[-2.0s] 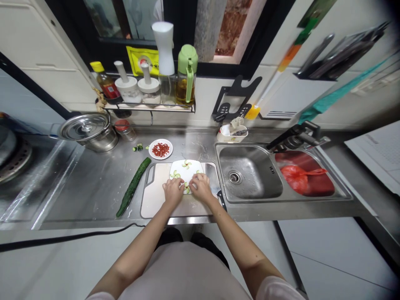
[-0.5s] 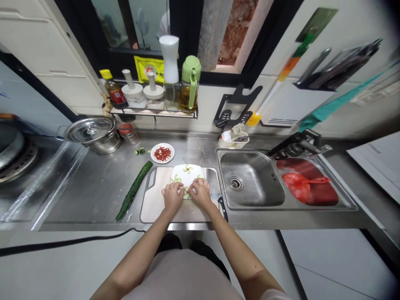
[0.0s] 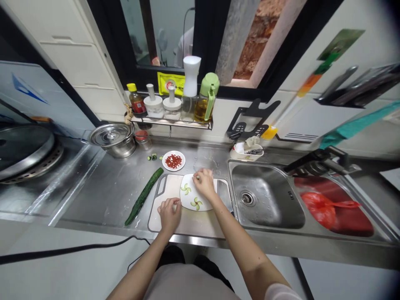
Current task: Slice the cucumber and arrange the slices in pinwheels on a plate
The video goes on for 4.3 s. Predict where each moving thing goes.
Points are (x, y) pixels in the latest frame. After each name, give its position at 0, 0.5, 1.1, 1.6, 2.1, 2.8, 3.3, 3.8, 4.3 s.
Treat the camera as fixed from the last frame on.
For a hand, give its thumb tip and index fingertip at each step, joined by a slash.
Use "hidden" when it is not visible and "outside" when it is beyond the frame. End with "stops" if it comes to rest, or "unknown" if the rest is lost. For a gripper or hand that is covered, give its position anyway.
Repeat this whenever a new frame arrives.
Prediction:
pinch of red chili pieces: hidden hidden hidden hidden hidden (188, 179) (187, 186) (190, 188) (186, 189)
left hand: (179, 202)/(179, 201) (178, 199)/(178, 198) (174, 199)/(176, 198) (172, 198)/(174, 197) (176, 194)/(177, 193) (185, 181)/(185, 182) (185, 185)/(185, 186) (181, 185)/(181, 185) (182, 187)/(181, 187)
right hand: (194, 177)/(193, 177) (177, 161)/(176, 163) (173, 161)/(171, 162) (172, 160)/(172, 161) unknown

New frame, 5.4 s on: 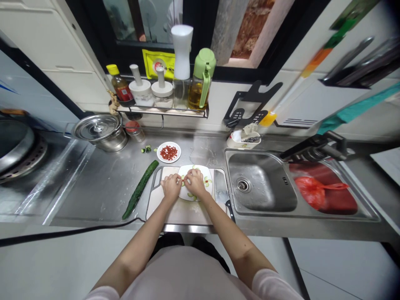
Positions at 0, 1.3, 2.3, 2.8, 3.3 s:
left hand: (180, 179)/(180, 179) (181, 179)/(180, 178) (174, 193)/(172, 189) (181, 194)/(176, 189) (185, 194)/(179, 190)
right hand: (185, 179)/(184, 181) (184, 178)/(184, 179) (223, 198)/(223, 193) (210, 197)/(212, 193) (210, 196)/(213, 193)

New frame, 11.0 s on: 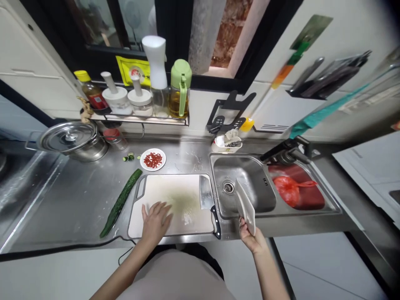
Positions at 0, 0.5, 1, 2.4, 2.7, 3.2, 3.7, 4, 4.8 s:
empty white square plate: (246, 207) (210, 184) (189, 167) (185, 162) stops
long green cucumber: (120, 203) (120, 203) (120, 203) (120, 203) (120, 203) (120, 203) (120, 201) (121, 201) (138, 206)
left hand: (169, 214)/(171, 206) (192, 188)/(191, 185) (179, 172)/(177, 168) (173, 168)/(171, 165) (173, 168)/(171, 163) (155, 175)/(155, 172) (133, 187)/(128, 179) (132, 190)/(128, 179) (148, 203)/(153, 190)
right hand: (242, 222)/(244, 217) (217, 189)/(220, 185) (201, 170)/(200, 170) (195, 166)/(199, 168) (195, 165)/(199, 168) (206, 187)/(208, 188) (210, 204)/(212, 201) stops

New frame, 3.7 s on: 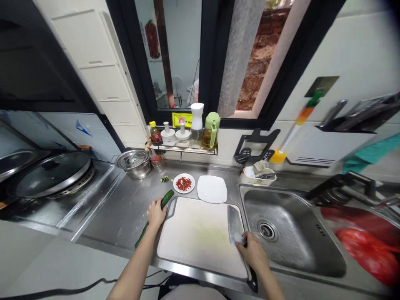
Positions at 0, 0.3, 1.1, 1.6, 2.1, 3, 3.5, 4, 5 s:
long green cucumber: (154, 217) (154, 217) (168, 225) (167, 230) (167, 231) (167, 228) stops
cleaver with black handle: (238, 236) (238, 238) (236, 236) (238, 238) (233, 234) (201, 222) (200, 220) stops
left hand: (164, 206)/(162, 198) (163, 209)/(161, 198) (176, 224)/(181, 212) (175, 229)/(181, 217) (185, 228)/(188, 216) (188, 221)/(195, 215) stops
right hand: (240, 241)/(242, 238) (240, 243)/(243, 235) (237, 243)/(242, 235) (237, 243)/(243, 234) (234, 241)/(236, 239) (207, 238)/(205, 234) (206, 237)/(203, 234) (204, 239)/(202, 232) (203, 236)/(199, 233)

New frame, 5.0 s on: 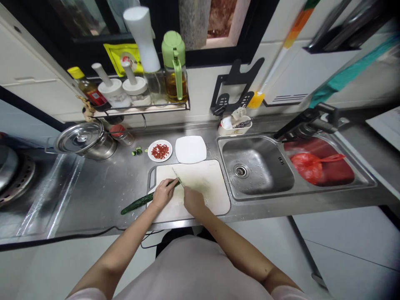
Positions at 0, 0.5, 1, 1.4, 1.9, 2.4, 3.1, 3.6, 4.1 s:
cleaver with black handle: (181, 182) (180, 181) (182, 181) (181, 180) (181, 181) (186, 183) (194, 187) (196, 191) (204, 189)
thin round cucumber slice: hidden hidden hidden hidden hidden hidden (185, 180) (181, 179) (163, 170)
left hand: (173, 186)/(179, 179) (173, 186)/(179, 179) (173, 186)/(179, 178) (173, 185)/(179, 178) (172, 185)/(179, 178) (172, 184)/(176, 178) (161, 180)/(162, 173) (178, 180)/(178, 179) (161, 170)/(162, 169)
right hand: (188, 195)/(185, 192) (187, 193)/(184, 190) (187, 193)/(184, 191) (188, 192)/(185, 190) (188, 192)/(185, 190) (194, 191)/(192, 186) (204, 190)/(197, 182) (203, 193)/(196, 185) (212, 195)/(210, 186)

